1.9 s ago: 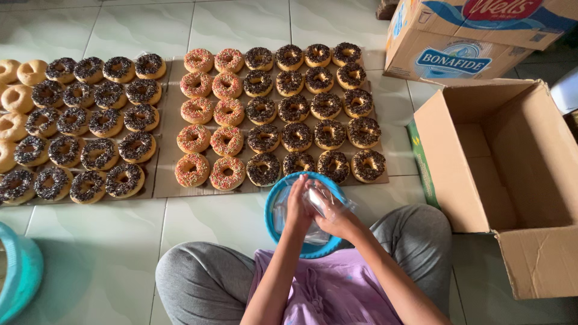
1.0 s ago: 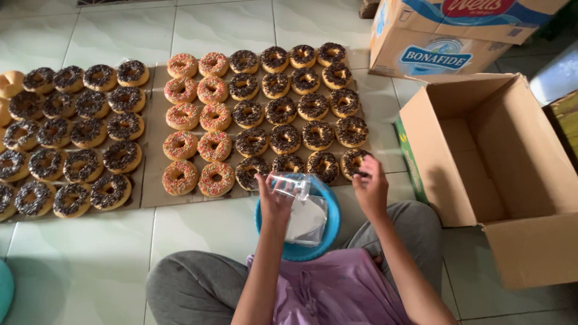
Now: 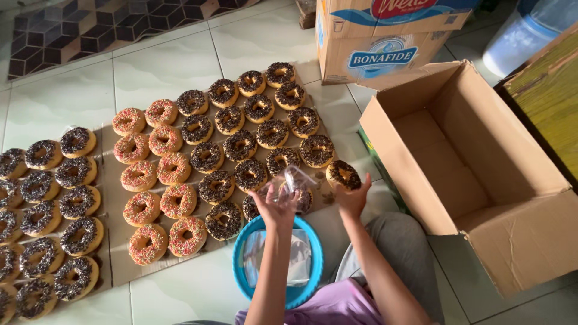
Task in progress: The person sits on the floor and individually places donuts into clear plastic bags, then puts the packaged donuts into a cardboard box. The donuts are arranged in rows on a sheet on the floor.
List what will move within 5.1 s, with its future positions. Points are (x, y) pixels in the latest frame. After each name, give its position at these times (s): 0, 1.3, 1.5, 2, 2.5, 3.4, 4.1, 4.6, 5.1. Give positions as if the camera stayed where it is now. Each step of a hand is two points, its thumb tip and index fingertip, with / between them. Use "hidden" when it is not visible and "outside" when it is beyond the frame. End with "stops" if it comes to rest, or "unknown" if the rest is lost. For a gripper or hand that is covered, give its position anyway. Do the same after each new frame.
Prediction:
chocolate sprinkle donut: (343, 175) (320, 192) (307, 199) (290, 192) (301, 189) (276, 193) (313, 207) (323, 214) (319, 208)
clear plastic bag: (291, 184) (316, 190) (309, 197) (297, 196) (301, 192) (275, 194) (313, 203) (323, 208) (318, 203)
left hand: (250, 194)/(274, 185) (308, 199)/(297, 180) (296, 196)/(304, 190) (290, 194)/(285, 182) (274, 196)/(293, 188) (246, 194)/(274, 182) (287, 198)/(288, 199) (294, 197)/(296, 196) (289, 189)/(290, 192)
right hand: (334, 183)/(370, 170) (316, 212)/(350, 174) (313, 227)/(338, 184) (334, 210)/(347, 191) (314, 216)/(317, 214) (351, 246)/(354, 248) (326, 185)/(325, 184) (338, 185)/(349, 183) (344, 198)/(341, 191)

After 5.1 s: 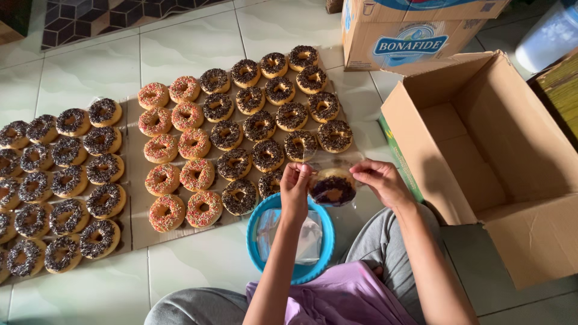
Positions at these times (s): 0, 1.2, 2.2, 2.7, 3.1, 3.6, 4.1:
chocolate sprinkle donut: (332, 187) (346, 183) (421, 116) (416, 120) hidden hidden hidden
clear plastic bag: (332, 182) (346, 180) (422, 112) (416, 120) hidden hidden hidden
blue plastic basket: (290, 237) (290, 237) (290, 237) (290, 233) (292, 233) (290, 232) (335, 225)
open cardboard box: (486, 143) (486, 143) (486, 143) (486, 143) (486, 143) (486, 143) (499, 131)
left hand: (304, 167)/(305, 170) (316, 160)/(334, 158) (353, 138)/(361, 137) (280, 178)/(278, 174) (264, 219)/(247, 208) (258, 213)/(259, 195) (295, 220)/(296, 205)
right hand: (358, 178)/(356, 171) (364, 159)/(362, 156) (421, 118)/(428, 113) (405, 113)/(400, 118) (405, 124)/(403, 127) (421, 132)/(424, 125) (456, 177)/(464, 171)

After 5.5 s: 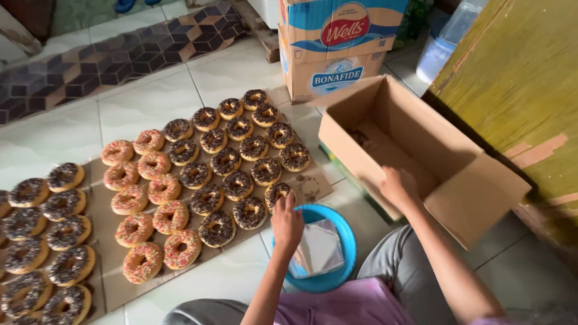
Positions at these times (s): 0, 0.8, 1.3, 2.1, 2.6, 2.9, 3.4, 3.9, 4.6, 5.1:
clear plastic bag: hidden hidden hidden (312, 247) (311, 242) (313, 244) (315, 244) (314, 237) (306, 236) (303, 224)
left hand: (300, 210)/(291, 191) (359, 169)/(359, 151) (359, 169)/(358, 150) (316, 268)/(311, 241) (317, 256)/(314, 243) (313, 248)/(312, 248) (312, 224)/(313, 222) (301, 227)/(303, 215) (305, 216)/(307, 217) (329, 224)/(333, 219)
right hand: (382, 180)/(382, 168) (337, 147)/(344, 149) (339, 154)/(344, 154) (309, 239)/(314, 234) (327, 219)/(327, 212) (366, 183)/(376, 166) (350, 191)/(361, 174) (321, 219)/(322, 217) (298, 252)/(304, 238) (294, 244)/(287, 215)

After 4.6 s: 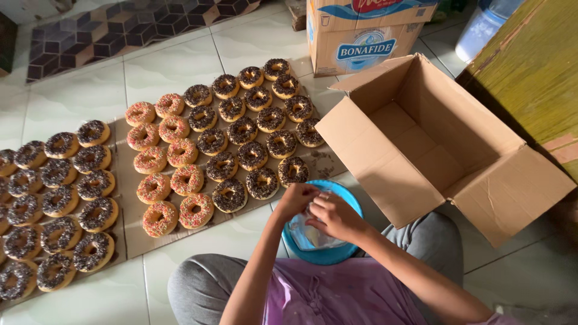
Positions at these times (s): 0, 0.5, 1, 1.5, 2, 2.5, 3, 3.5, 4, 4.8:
chocolate sprinkle donut: (293, 172) (293, 172) (293, 172) (293, 172) (291, 171) (290, 170) (311, 166) (318, 174) (322, 186) (307, 179)
clear plastic bag: (316, 212) (314, 201) (320, 201) (263, 175) (254, 177) (257, 176) (267, 161) (293, 172) (320, 183) (308, 180)
left hand: (317, 192)/(319, 193) (340, 202)/(345, 198) (295, 179)/(303, 173) (231, 169)/(241, 167) (225, 173)/(235, 169) (230, 174)/(240, 171) (233, 170)/(252, 164) (276, 172)/(282, 152) (297, 175)/(306, 165) (306, 184)/(315, 175)
right hand: (306, 226)/(313, 214) (304, 219)/(299, 190) (294, 224)/(302, 182) (301, 192)/(306, 177) (280, 189)/(300, 149) (288, 186)/(299, 144) (314, 169)/(333, 142) (324, 189)/(350, 157) (321, 203)/(358, 174) (322, 204)/(349, 169)

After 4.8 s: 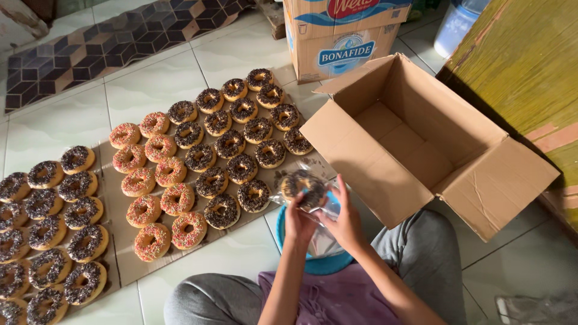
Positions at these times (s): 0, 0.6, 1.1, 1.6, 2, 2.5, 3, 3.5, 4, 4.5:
chocolate sprinkle donut: (302, 190) (310, 177) (298, 190) (271, 190) (279, 200) (314, 212) (318, 218) (315, 216) (314, 209) (317, 208)
clear plastic bag: (303, 190) (310, 179) (297, 195) (271, 192) (279, 202) (314, 212) (317, 213) (313, 210) (314, 206) (316, 206)
left hand: (301, 195)/(309, 185) (292, 195)/(303, 192) (265, 190)/(299, 175) (244, 191)/(271, 176) (250, 197)/(277, 183) (289, 201)/(286, 202) (292, 198)/(296, 199) (286, 198)/(286, 199) (286, 194)/(287, 194) (290, 200)/(289, 204)
right hand: (318, 214)/(342, 178) (328, 201)/(331, 190) (304, 229)/(304, 222) (317, 248)/(321, 246) (315, 226)/(315, 212) (326, 196)/(326, 196) (340, 197)/(331, 199) (338, 202)/(334, 197) (340, 200)/(332, 195) (344, 196)/(342, 196)

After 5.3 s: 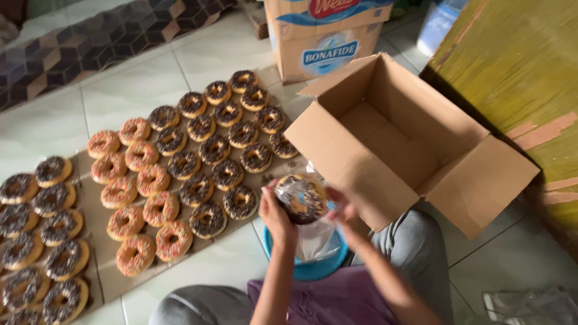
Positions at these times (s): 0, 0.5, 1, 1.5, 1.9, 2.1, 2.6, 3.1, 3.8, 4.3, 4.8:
chocolate sprinkle donut: (301, 199) (373, 112) (334, 127) (341, 127) (341, 127) (341, 127) (341, 127) (341, 127) (341, 127) (341, 127) hidden
clear plastic bag: (301, 195) (373, 110) (334, 127) (341, 127) (341, 127) (341, 127) (341, 127) (341, 127) (341, 127) (341, 127) hidden
clear plastic bag: hidden (315, 230) (313, 232) (313, 226) (306, 227) (306, 237) (305, 242) (312, 237) (309, 241) (315, 232) (309, 223)
left hand: (263, 188)/(277, 179) (323, 221)/(320, 214) (319, 232)/(317, 228) (310, 217)/(314, 217) (293, 212)/(301, 216) (269, 211)/(296, 215) (288, 215)/(288, 214) (307, 225)/(306, 211) (307, 221)/(301, 224) (318, 231)/(318, 226) (276, 202)/(283, 196)
right hand: (324, 208)/(326, 191) (370, 116)/(382, 104) (328, 125)/(326, 117) (350, 105)/(355, 111) (314, 207)/(311, 196) (320, 212)/(318, 214) (310, 224)/(305, 221) (322, 229)/(317, 225) (310, 234)/(311, 226) (302, 240)/(297, 215) (277, 252)/(284, 209)

